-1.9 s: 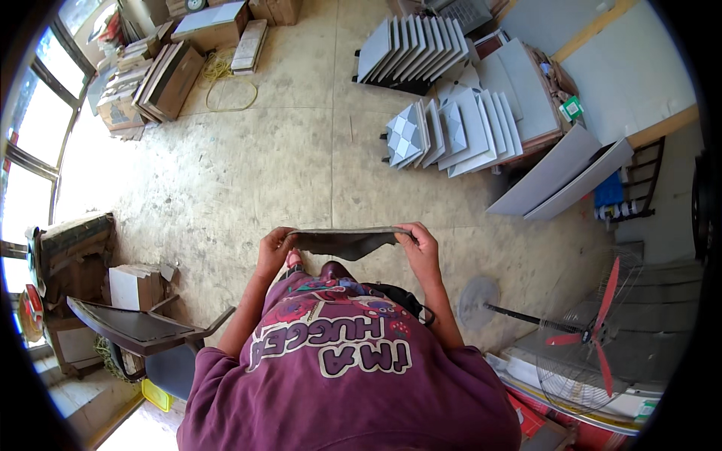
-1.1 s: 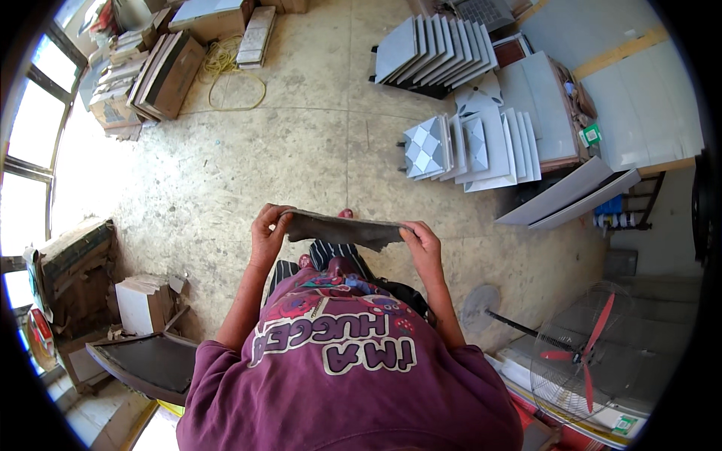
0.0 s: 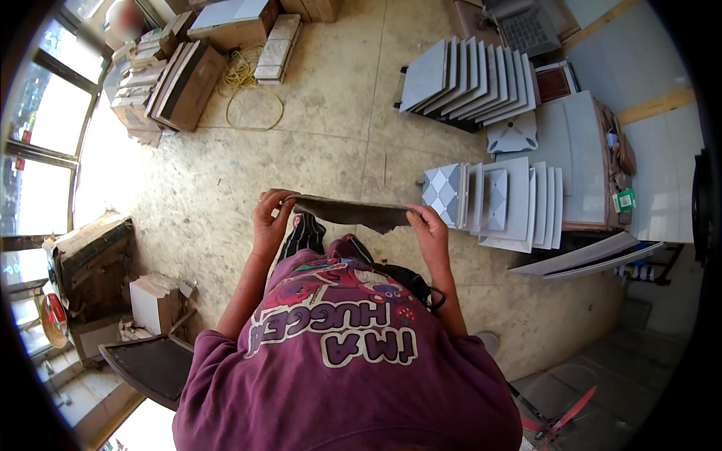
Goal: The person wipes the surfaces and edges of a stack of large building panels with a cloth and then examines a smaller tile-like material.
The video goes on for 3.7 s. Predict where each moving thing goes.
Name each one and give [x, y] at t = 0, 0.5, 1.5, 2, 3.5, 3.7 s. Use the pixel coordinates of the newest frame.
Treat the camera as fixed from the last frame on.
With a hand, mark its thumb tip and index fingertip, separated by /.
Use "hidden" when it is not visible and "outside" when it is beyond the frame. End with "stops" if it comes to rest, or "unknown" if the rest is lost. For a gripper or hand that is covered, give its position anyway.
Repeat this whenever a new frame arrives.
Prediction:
gray-brown cloth: [352, 212] [350, 153] [349, 61] [387, 10] outside outside
left hand: [294, 200]/[294, 197] [296, 137]/[298, 133] [312, 44]/[313, 46] [350, 7]/[351, 8] outside outside
right hand: [409, 215]/[409, 207] [406, 163]/[406, 157] [393, 67]/[394, 68] [428, 19]/[425, 21] outside outside

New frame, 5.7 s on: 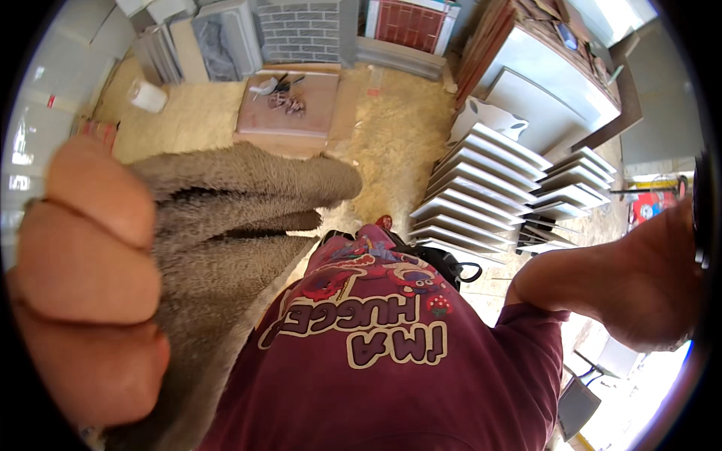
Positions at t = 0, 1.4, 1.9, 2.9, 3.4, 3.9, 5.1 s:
gray-brown cloth: [220, 242] [402, 43] [478, 40] [495, 20] [502, 17] [528, 29] [548, 40]
left hand: [233, 422]/[195, 330] [414, 34]/[425, 24] [456, 60]/[466, 46] [485, 16]/[498, 12] [493, 17]/[506, 14] [516, 25]/[530, 21] [539, 33]/[547, 40]

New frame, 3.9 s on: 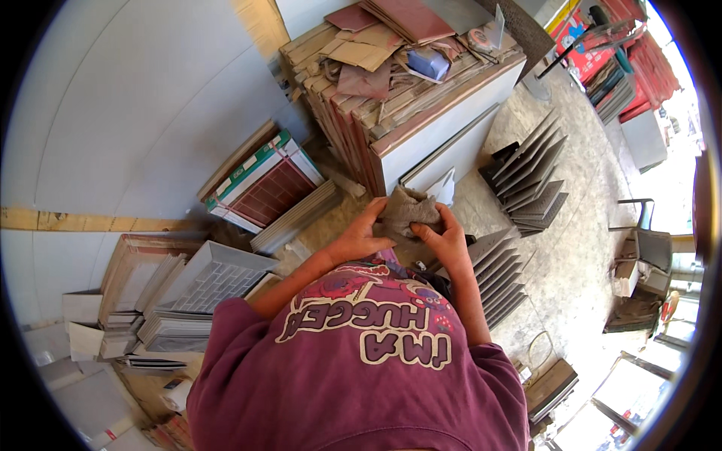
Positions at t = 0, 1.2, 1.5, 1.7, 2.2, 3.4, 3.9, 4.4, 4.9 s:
gray-brown cloth: [407, 214] [432, 176] [439, 161] [460, 132] [466, 65] stops
reddish-brown rectangular tile: [411, 17] [411, 17] [411, 17] [411, 17] [411, 17] [411, 17] [411, 16] [408, 23] [405, 38]
left hand: [395, 243]/[399, 198] [420, 192]/[427, 166] [409, 167]/[415, 144] [387, 160]/[394, 143] [360, 163]/[366, 149] [420, 40]/[419, 52] [419, 43]/[415, 50] [406, 43]/[409, 47] [393, 60]/[399, 60]
right hand: [414, 227]/[424, 207] [433, 188]/[444, 175] [441, 165]/[452, 156] [462, 131]/[470, 129] [462, 88]/[478, 91] [453, 200]/[457, 197] [449, 207]/[451, 205] [448, 205]/[449, 203] [450, 188]/[451, 186]

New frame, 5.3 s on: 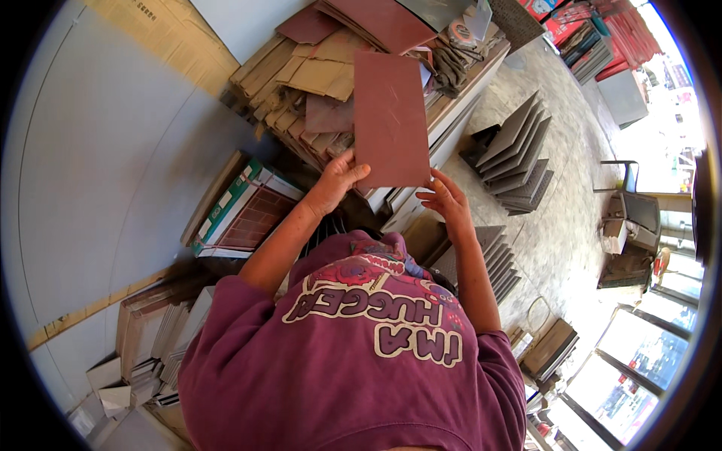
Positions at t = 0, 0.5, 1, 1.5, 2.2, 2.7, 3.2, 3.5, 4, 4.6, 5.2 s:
reddish-brown rectangular tile: [391, 118] [400, 173] [360, 167] [347, 135] [351, 130] [351, 130] [349, 131] [351, 131] [349, 130] [334, 129] [331, 132]
left hand: [369, 165]/[376, 153] [377, 217]/[383, 203] [345, 209]/[350, 198] [344, 174]/[347, 167] [346, 163]/[350, 161] [348, 171]/[355, 173] [345, 176]/[352, 178] [344, 184]/[352, 187] [335, 174]/[346, 177] [301, 166]/[311, 170] [298, 166]/[306, 172]
right hand: [439, 183]/[431, 174] [429, 214]/[422, 213] [413, 212]/[408, 196] [419, 216]/[413, 205] [416, 216]/[410, 207] [416, 216]/[409, 207] [417, 220]/[410, 210] [415, 219]/[409, 210] [414, 219]/[408, 211] [416, 214]/[410, 206] [398, 203]/[393, 198]

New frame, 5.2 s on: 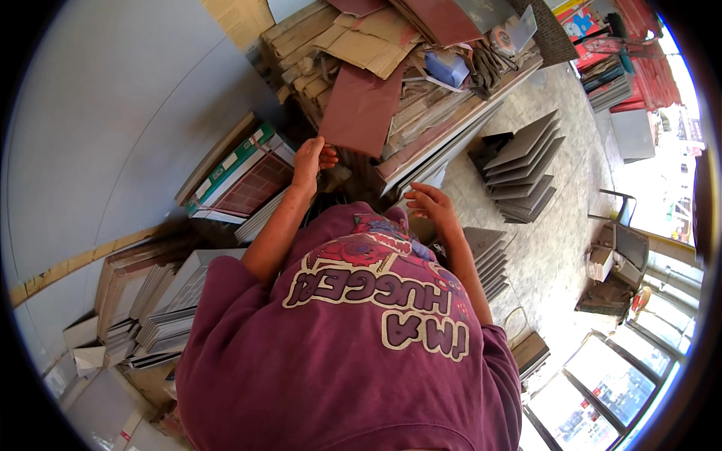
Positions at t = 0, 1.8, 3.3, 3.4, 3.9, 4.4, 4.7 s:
reddish-brown rectangular tile: [361, 108] [360, 107] [350, 95] [351, 94] [354, 91] [357, 91] [361, 91]
reddish-brown rectangular tile: [443, 17] [443, 17] [443, 17] [443, 17] [443, 17] [430, 4] [430, 4]
left hand: [321, 137]/[327, 145] [318, 136]/[324, 142] [302, 130]/[303, 129] [302, 130]/[303, 129] [306, 127]/[304, 127] stops
right hand: [418, 192]/[412, 186] [414, 131]/[405, 127] [425, 78]/[420, 71] [434, 71]/[429, 64] [451, 50]/[443, 49] [447, 43]/[443, 50] [446, 44]/[443, 52]

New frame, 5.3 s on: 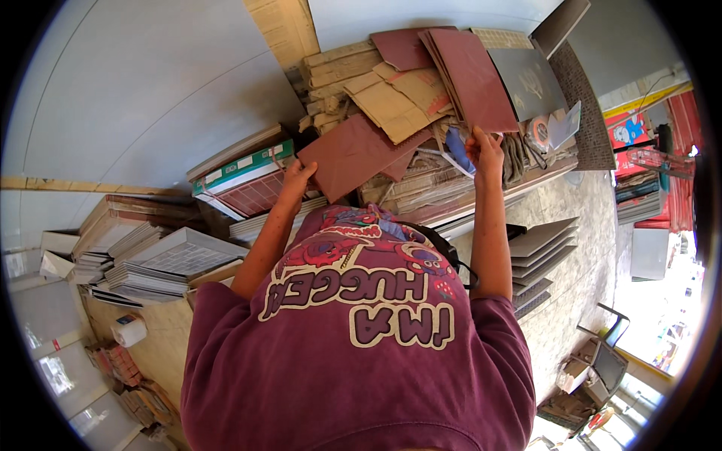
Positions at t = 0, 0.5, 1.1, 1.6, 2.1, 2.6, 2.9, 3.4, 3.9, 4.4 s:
reddish-brown rectangular tile: [353, 153] [368, 151] [349, 149] [345, 156] [335, 153] [335, 153] [335, 153] [335, 153] [335, 153] hidden
reddish-brown rectangular tile: [476, 79] [476, 81] [477, 91] [477, 97] [435, 116] [358, 163] [342, 179] [338, 184] [342, 175] [352, 161]
left hand: [314, 161]/[316, 159] [315, 161]/[316, 159] [315, 162]/[319, 162] [311, 159]/[315, 162] [298, 153]/[300, 154] [284, 153]/[298, 150] [284, 177]/[293, 171] [282, 185]/[290, 179] [292, 183]/[295, 178] [312, 180]/[317, 173]
right hand: [477, 128]/[474, 133] [468, 126]/[467, 136] [471, 141]/[468, 147] [482, 146]/[481, 138] [482, 174]/[475, 165] [431, 187]/[418, 182] [408, 191]/[399, 191] [402, 194]/[400, 201] [414, 181]/[411, 173] [430, 169]/[430, 158]

